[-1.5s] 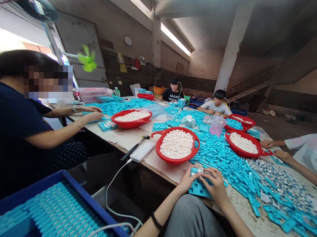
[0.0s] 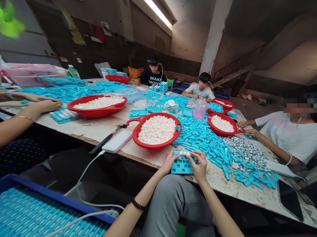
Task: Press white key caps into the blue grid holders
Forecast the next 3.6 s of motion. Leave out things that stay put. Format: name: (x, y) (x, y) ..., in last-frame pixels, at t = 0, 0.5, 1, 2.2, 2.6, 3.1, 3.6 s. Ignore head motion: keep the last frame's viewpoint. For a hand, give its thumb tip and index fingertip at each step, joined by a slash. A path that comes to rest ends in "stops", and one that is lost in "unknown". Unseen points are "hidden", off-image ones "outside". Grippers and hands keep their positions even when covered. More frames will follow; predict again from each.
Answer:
left hand: (180, 155)/(179, 151) (183, 157)/(180, 152) (182, 158)/(180, 152) (184, 159)/(180, 153) stops
right hand: (189, 156)/(189, 154) (184, 158)/(183, 157) (183, 157)/(193, 145) (184, 158)/(190, 153) stops

